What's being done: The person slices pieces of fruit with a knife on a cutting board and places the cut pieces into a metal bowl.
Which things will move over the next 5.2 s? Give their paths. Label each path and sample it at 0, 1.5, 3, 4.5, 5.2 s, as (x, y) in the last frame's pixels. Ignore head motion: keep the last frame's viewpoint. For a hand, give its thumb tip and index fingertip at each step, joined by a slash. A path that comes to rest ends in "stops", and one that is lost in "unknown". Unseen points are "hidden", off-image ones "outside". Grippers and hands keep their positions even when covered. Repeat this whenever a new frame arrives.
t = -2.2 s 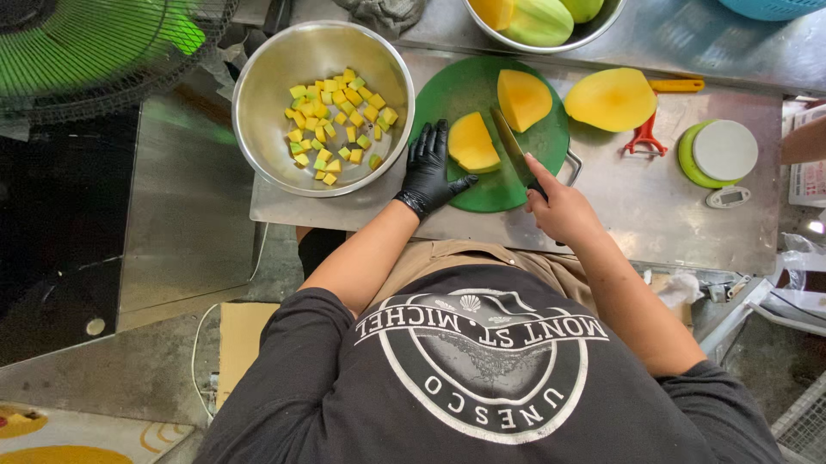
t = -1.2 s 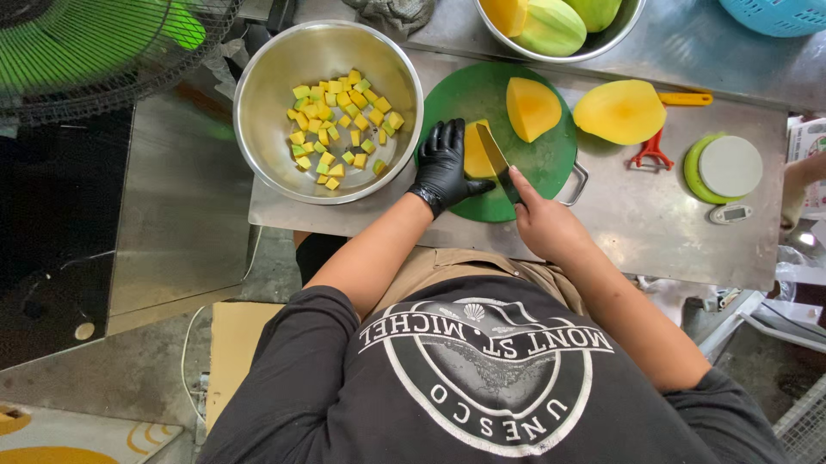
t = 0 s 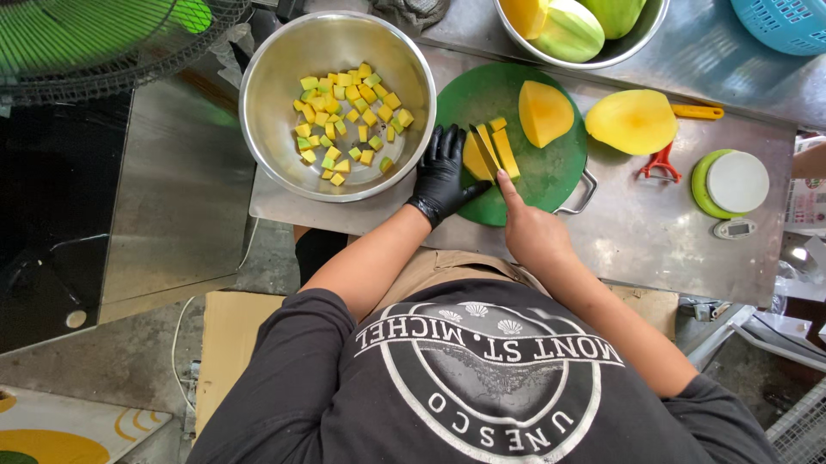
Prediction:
kitchen knife with black handle: (492, 166) (490, 158) (532, 206) (433, 124) (531, 203)
yellow mango quarter: (485, 153) (485, 152) (484, 156) (324, 101) hidden
left hand: (485, 186)/(459, 132) (477, 187)/(454, 136) (480, 157)/(461, 111) (295, 57)/(292, 27) (519, 164)/(512, 120)
right hand: (511, 216)/(505, 170) (512, 204)/(507, 157) (542, 244)/(546, 205) (453, 172)/(449, 114) (533, 227)/(543, 191)

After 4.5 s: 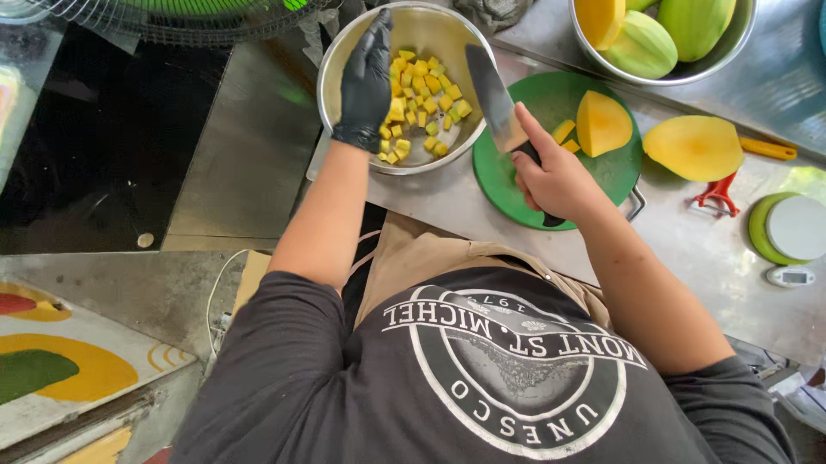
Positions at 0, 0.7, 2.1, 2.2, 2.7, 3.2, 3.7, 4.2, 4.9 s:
kitchen knife with black handle: (505, 117) (584, 212) (666, 227) (657, 232) (626, 216) (625, 213) (631, 204) (647, 202) (603, 201)
yellow mango wedge: (603, 124) (603, 124) (618, 128) (606, 120) (564, 204) (574, 176) (594, 198) (589, 140) (525, 132)
left hand: (385, 44)/(387, 18) (575, 174)/(575, 130) (602, 144)/(625, 106) (599, 138)/(607, 112) (541, 222)/(598, 180) (570, 188)/(572, 155) (592, 206)/(575, 187) (529, 104)/(575, 111) (529, 141)/(513, 88)
right hand: (517, 165)/(521, 110) (583, 235)/(597, 202) (657, 262)/(688, 224) (651, 265)/(680, 226) (620, 249)/(643, 210) (637, 249)/(613, 240) (628, 232)/(606, 242) (657, 237)/(614, 257) (614, 217)/(588, 243)

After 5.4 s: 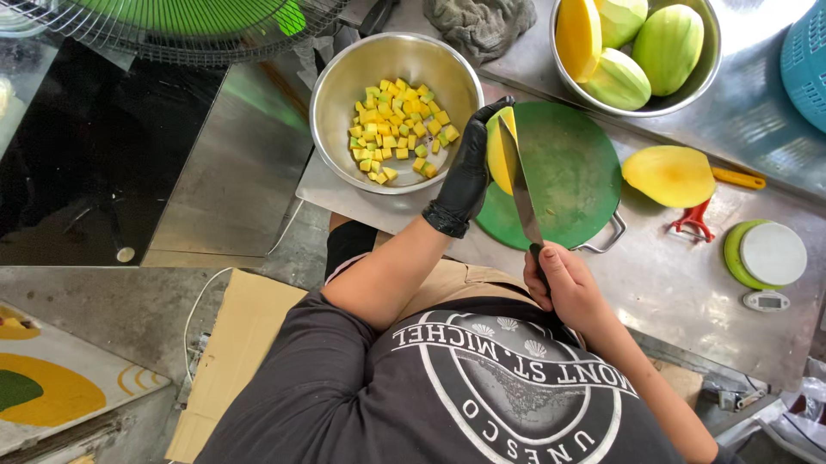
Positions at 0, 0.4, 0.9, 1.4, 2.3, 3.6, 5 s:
kitchen knife with black handle: (523, 200) (528, 197) (516, 205) (528, 213) (530, 223) (560, 228) (569, 223)
yellow mango wedge: (503, 150) (513, 150) (510, 169) (523, 177) (534, 194) (605, 172) (605, 172)
left hand: (471, 126)/(505, 104) (534, 172)/(515, 120) (526, 181)/(515, 131) (539, 176)/(527, 164) (532, 191)/(506, 154) (525, 194)/(524, 181) (513, 213)/(518, 183)
right hand: (548, 247)/(534, 273) (545, 246)/(540, 272) (532, 249)/(530, 275) (540, 235)/(534, 263) (532, 252)/(545, 255) (561, 252)/(563, 264) (568, 262)/(582, 218)

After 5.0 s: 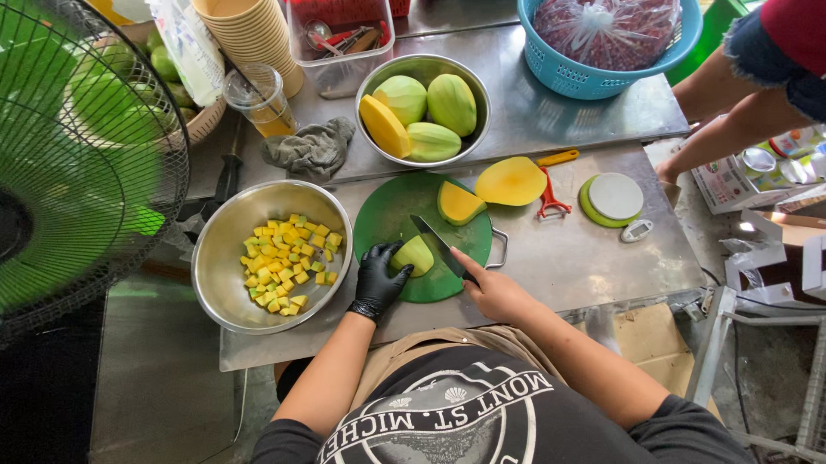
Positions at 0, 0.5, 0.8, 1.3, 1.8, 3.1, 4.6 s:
kitchen knife with black handle: (447, 255) (459, 244) (445, 246) (432, 249) (424, 243) (408, 252) (466, 244)
pale green mango slice: (413, 256) (407, 255) (410, 249) (408, 249) (406, 250) (410, 242) (421, 241)
left hand: (410, 268)/(400, 243) (408, 272)/(393, 240) (414, 265)/(395, 233) (405, 257)/(396, 236) (403, 260)/(391, 233) (397, 257)/(385, 249) (426, 251)/(430, 235)
right hand: (465, 284)/(454, 246) (476, 271)/(463, 237) (472, 277)/(456, 242) (466, 277)/(445, 244) (456, 275)/(437, 240) (447, 281)/(420, 252) (486, 281)/(479, 240)

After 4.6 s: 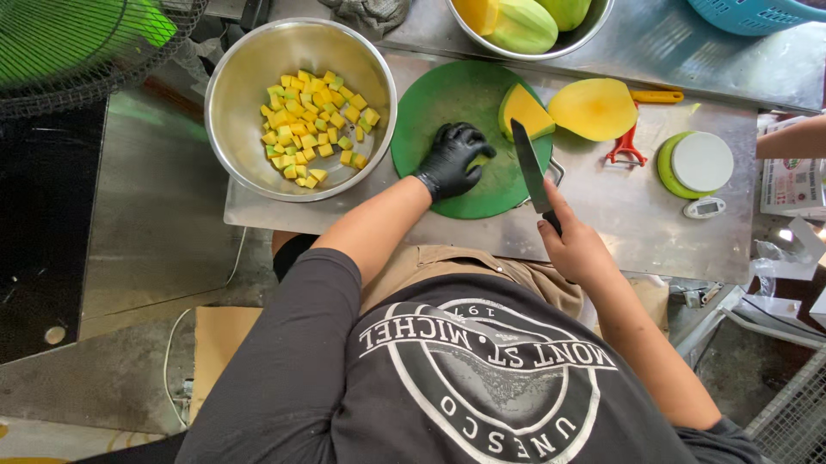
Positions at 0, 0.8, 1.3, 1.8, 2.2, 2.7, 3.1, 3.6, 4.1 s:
kitchen knife with black handle: (534, 179) (491, 164) (732, 24) (498, 177) (491, 176) (479, 156) (480, 164) (479, 150) (465, 149)
pale green mango slice: (476, 159) (472, 158) (463, 159) (468, 160) (467, 166) (467, 162) (468, 156) (472, 148) (468, 142)
left hand: (478, 171)/(489, 155) (467, 177)/(462, 128) (458, 182)/(454, 132) (452, 180)/(456, 148) (467, 185)/(457, 143) (464, 181)/(456, 147) (462, 178)/(452, 144) (459, 174)/(449, 148) (454, 168)/(445, 148)
right hand: (541, 225)/(551, 179) (509, 217)/(502, 174) (701, 81)/(776, 6) (509, 218)/(508, 177) (510, 222)/(505, 178) (494, 200)/(489, 159) (502, 211)/(494, 166) (499, 197)/(494, 152) (487, 201)/(479, 158)

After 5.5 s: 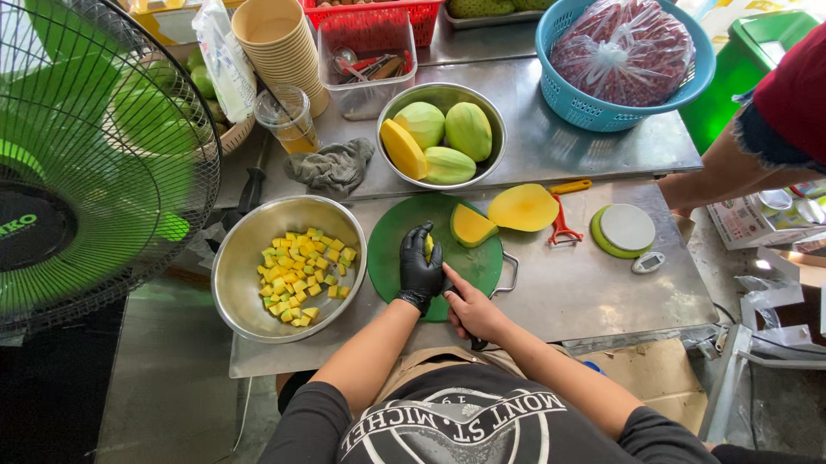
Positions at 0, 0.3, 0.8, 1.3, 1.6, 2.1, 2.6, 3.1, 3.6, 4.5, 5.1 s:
kitchen knife with black handle: (449, 284) (405, 256) (422, 253) (482, 273) (479, 281) (454, 286) (433, 273) (395, 248) (524, 262) (459, 251) (434, 252)
yellow mango wedge: (471, 224) (471, 224) (471, 224) (471, 224) (471, 224) (471, 224) (471, 224) (471, 224) (480, 230) (417, 253) (416, 258)
pale green mango slice: (429, 245) (379, 211) (319, 238) hidden hidden hidden hidden hidden hidden hidden hidden
left hand: (438, 245)/(429, 224) (388, 212)/(375, 186) (323, 238)/(310, 219) (412, 215)/(390, 199) (432, 283)/(429, 254) (418, 273)/(417, 255) (386, 262)/(380, 251) (426, 284)/(419, 256) (487, 250)/(487, 201) (433, 278)/(408, 234) (433, 276)/(411, 242)
right hand: (446, 295)/(443, 265) (408, 275)/(401, 236) (441, 274)/(432, 240) (499, 298)/(495, 269) (497, 303)/(490, 277) (473, 307)/(464, 280) (458, 290)/(442, 264) (436, 289)/(416, 260) (524, 305)/(520, 283) (481, 280)/(469, 245) (464, 289)/(447, 256)

